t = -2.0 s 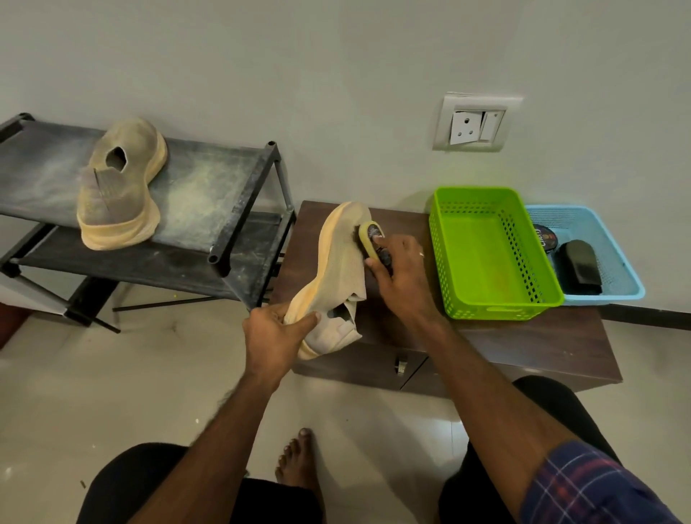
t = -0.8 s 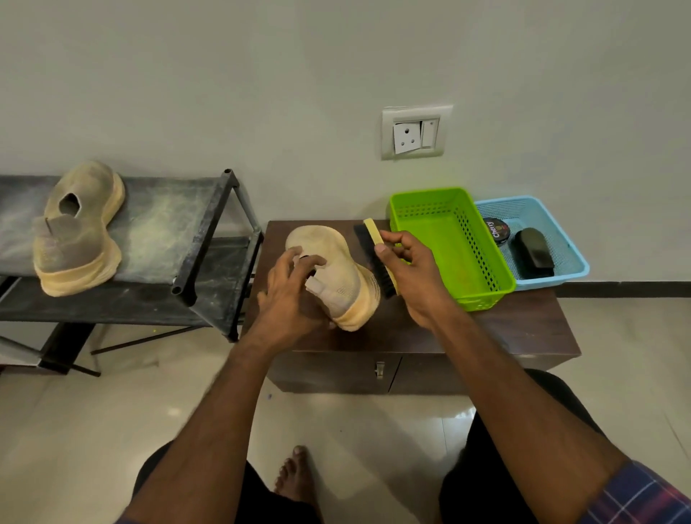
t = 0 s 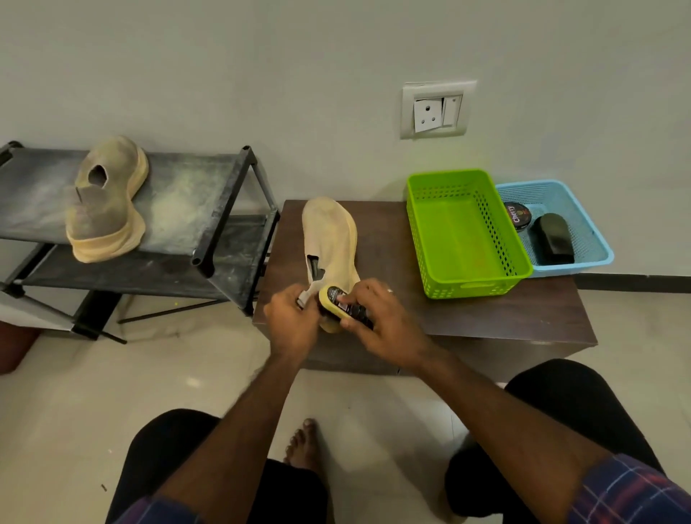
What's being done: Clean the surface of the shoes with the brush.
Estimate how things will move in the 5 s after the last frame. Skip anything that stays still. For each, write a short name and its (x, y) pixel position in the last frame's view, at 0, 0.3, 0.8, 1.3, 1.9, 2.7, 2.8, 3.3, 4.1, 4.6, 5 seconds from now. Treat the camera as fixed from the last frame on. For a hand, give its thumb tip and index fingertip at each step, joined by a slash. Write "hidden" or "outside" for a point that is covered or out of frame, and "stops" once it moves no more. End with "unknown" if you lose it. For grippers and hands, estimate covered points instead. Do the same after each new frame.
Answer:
beige slip-on shoe: (330, 257) (320, 262) (327, 260) (323, 265) (319, 260) (326, 256) (326, 256) (352, 284) (373, 329) (362, 339) (365, 338)
yellow and black shoe brush: (348, 307) (363, 271) (345, 299) (366, 272) (355, 282) (386, 296) (388, 292) (403, 243) (396, 242) (364, 264) (391, 241)
left hand: (318, 291)/(314, 307) (316, 292)/(309, 275) (317, 294)/(311, 281) (318, 294)/(317, 283) (315, 289)/(308, 276) (350, 298)/(361, 275) (356, 278)/(356, 273) (360, 212)/(354, 233) (332, 250)/(332, 269) (326, 253)/(332, 274) (333, 256)/(329, 286)
right hand: (344, 315)/(343, 297) (357, 283)/(361, 267) (341, 306)/(343, 292) (358, 279)/(363, 264) (348, 290)/(352, 279) (380, 286)/(384, 280) (384, 282)/(388, 273) (394, 252)/(405, 230) (386, 251)/(398, 237) (359, 276)/(365, 260) (383, 244)/(392, 236)

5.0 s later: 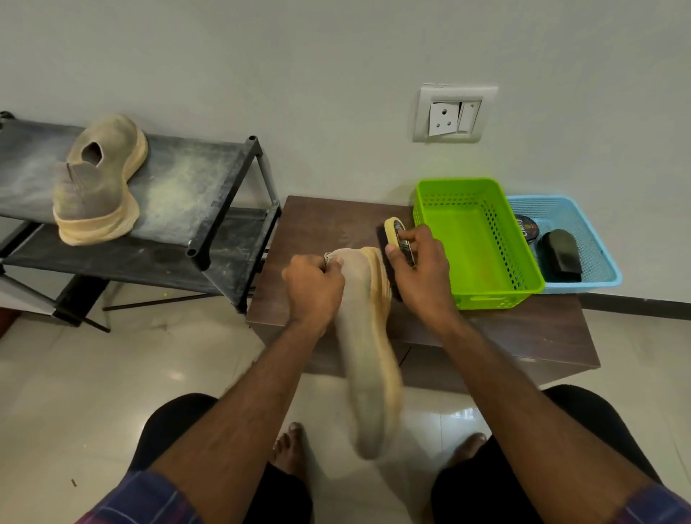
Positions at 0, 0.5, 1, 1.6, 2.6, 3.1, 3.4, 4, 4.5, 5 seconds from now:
beige slip-on shoe: (365, 346) (356, 344) (350, 328) (342, 289) (354, 299) (348, 301) (349, 302) (337, 291) (340, 287) (341, 295)
yellow and black shoe brush: (398, 246) (367, 292) (378, 301) (387, 279) (390, 280) (374, 317) (371, 274) (393, 301) (394, 291) (376, 283)
left hand: (336, 257)/(331, 288) (330, 249)/(324, 276) (315, 243)/(310, 263) (287, 251)/(289, 252) (366, 269)/(345, 255) (345, 287)/(316, 271) (340, 283)/(311, 269) (323, 290)/(287, 277) (347, 261)/(340, 261) (320, 273)/(334, 264)
right hand: (390, 249)/(399, 241) (358, 304)/(365, 285) (368, 318)/(368, 297) (388, 284)/(383, 256) (383, 285)/(388, 261) (373, 320)/(366, 306) (367, 293)/(365, 272) (388, 313)/(385, 288) (392, 298)/(391, 277) (375, 297)/(374, 272)

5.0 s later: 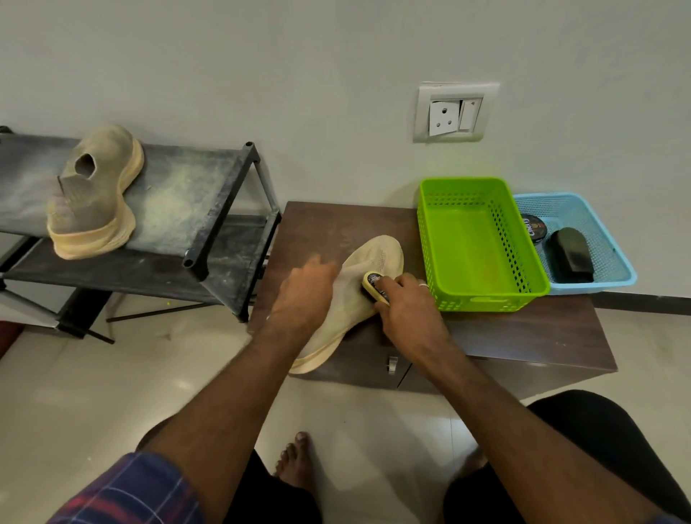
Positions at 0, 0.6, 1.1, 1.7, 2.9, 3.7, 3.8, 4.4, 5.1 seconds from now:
beige slip-on shoe: (343, 303) (339, 304) (336, 302) (333, 295) (327, 292) (287, 266) stops
beige slip-on shoe: (94, 192) (94, 192) (94, 192) (94, 192) (94, 192) (94, 192) (94, 192) (137, 142) (378, 270)
yellow and black shoe brush: (379, 288) (379, 285) (376, 278) (344, 308) (388, 274) (274, 216) (250, 204) (235, 192) (395, 288)
left hand: (321, 280)/(335, 270) (340, 344)/(328, 265) (341, 340)/(318, 271) (344, 340)/(314, 271) (338, 342)/(298, 296) (218, 222)/(194, 216) (168, 210)/(133, 194) (121, 185)/(89, 170) (365, 305)/(341, 319)
right hand: (378, 303)/(376, 277) (379, 296)/(378, 270) (376, 290)/(368, 268) (351, 318)/(339, 297) (395, 299)/(394, 272) (274, 232)/(281, 202) (248, 221)/(257, 190) (228, 206)/(240, 177) (382, 296)/(392, 267)

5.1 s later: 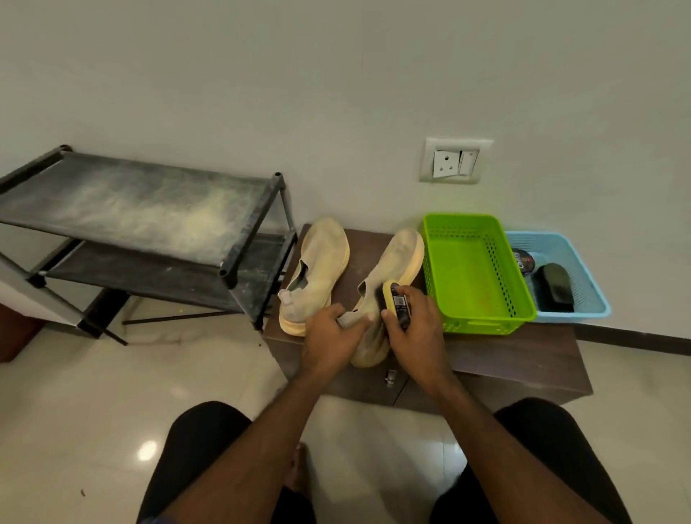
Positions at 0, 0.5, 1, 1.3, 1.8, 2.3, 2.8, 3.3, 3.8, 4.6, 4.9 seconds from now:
beige slip-on shoe: (383, 290) (366, 287) (370, 295) (368, 289) (367, 290) (366, 289) (375, 286) (378, 301) (372, 309) (367, 299) (361, 309)
yellow and black shoe brush: (397, 306) (362, 309) (384, 293) (368, 320) (371, 315) (367, 326) (375, 308) (386, 296) (392, 298) (370, 316) (386, 316)
left hand: (371, 319)/(350, 329) (337, 313)/(340, 320) (348, 311)/(349, 319) (339, 313)/(344, 324) (350, 324)/(341, 343) (337, 314)/(338, 334) (347, 319)/(348, 333) (348, 325)/(345, 341) (342, 328)/(337, 337) (337, 327)/(332, 339) (334, 342)/(331, 326)
right hand: (386, 312)/(396, 288) (359, 323)/(360, 303) (378, 302)/(382, 284) (362, 331)/(363, 310) (364, 328)/(366, 308) (362, 335)/(364, 314) (370, 321)/(373, 302) (380, 308)/(384, 290) (386, 307)/(392, 289) (365, 329)/(369, 311) (378, 326)/(385, 310)

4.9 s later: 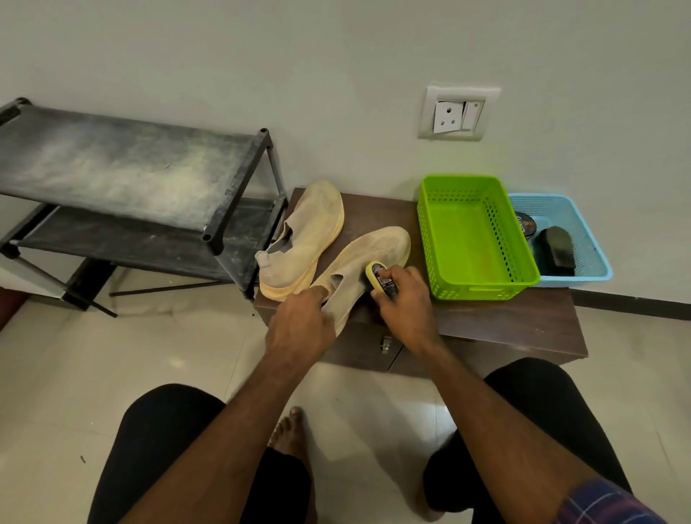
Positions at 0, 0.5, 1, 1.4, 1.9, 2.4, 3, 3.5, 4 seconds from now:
beige slip-on shoe: (356, 276) (354, 284) (349, 287) (348, 291) (344, 291) (345, 292) (350, 279) (352, 275) (357, 272)
yellow and black shoe brush: (382, 282) (375, 273) (369, 272) (363, 255) (374, 252) (374, 252) (381, 264) (376, 272) (387, 278)
left hand: (329, 309)/(325, 293) (355, 275)/(344, 283) (347, 277)/(342, 284) (349, 279)/(342, 288) (356, 317)/(329, 274) (351, 376)/(346, 306) (344, 316)/(331, 290) (351, 310)/(338, 290) (375, 337)/(349, 275)
right hand: (374, 292)/(381, 276) (369, 286)/(381, 258) (358, 263)/(381, 247) (354, 258)/(364, 233) (369, 260)/(373, 238) (369, 257)/(375, 238) (369, 267)/(389, 247) (365, 276)/(384, 259) (379, 271)/(399, 258)

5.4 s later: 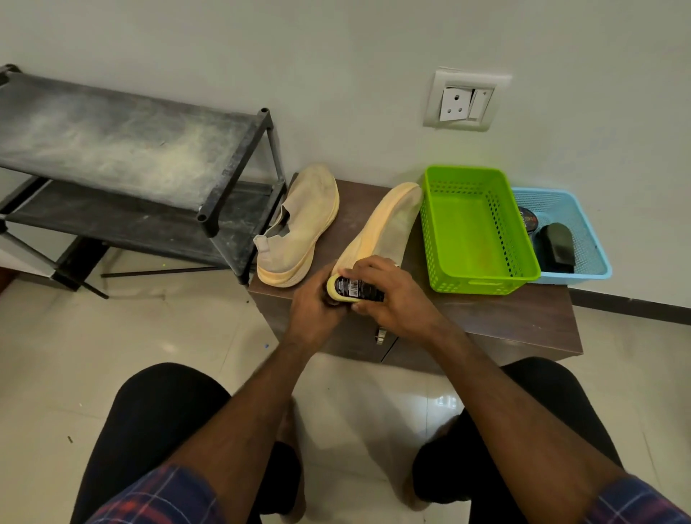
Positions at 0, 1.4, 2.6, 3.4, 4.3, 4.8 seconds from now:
beige slip-on shoe: (375, 246) (362, 258) (341, 261) (340, 263) (355, 283) (349, 289)
yellow and black shoe brush: (355, 288) (384, 242) (366, 249) (355, 250) (380, 260) (354, 243)
left hand: (355, 306)/(348, 266) (335, 304)/(327, 266) (329, 303)/(310, 272) (329, 305)/(313, 280) (356, 298)/(341, 294) (344, 303)/(340, 287)
right hand: (353, 308)/(341, 271) (370, 257)/(386, 231) (358, 235)/(390, 224) (352, 238)/(383, 231) (371, 272)/(381, 247) (360, 247)/(347, 235)

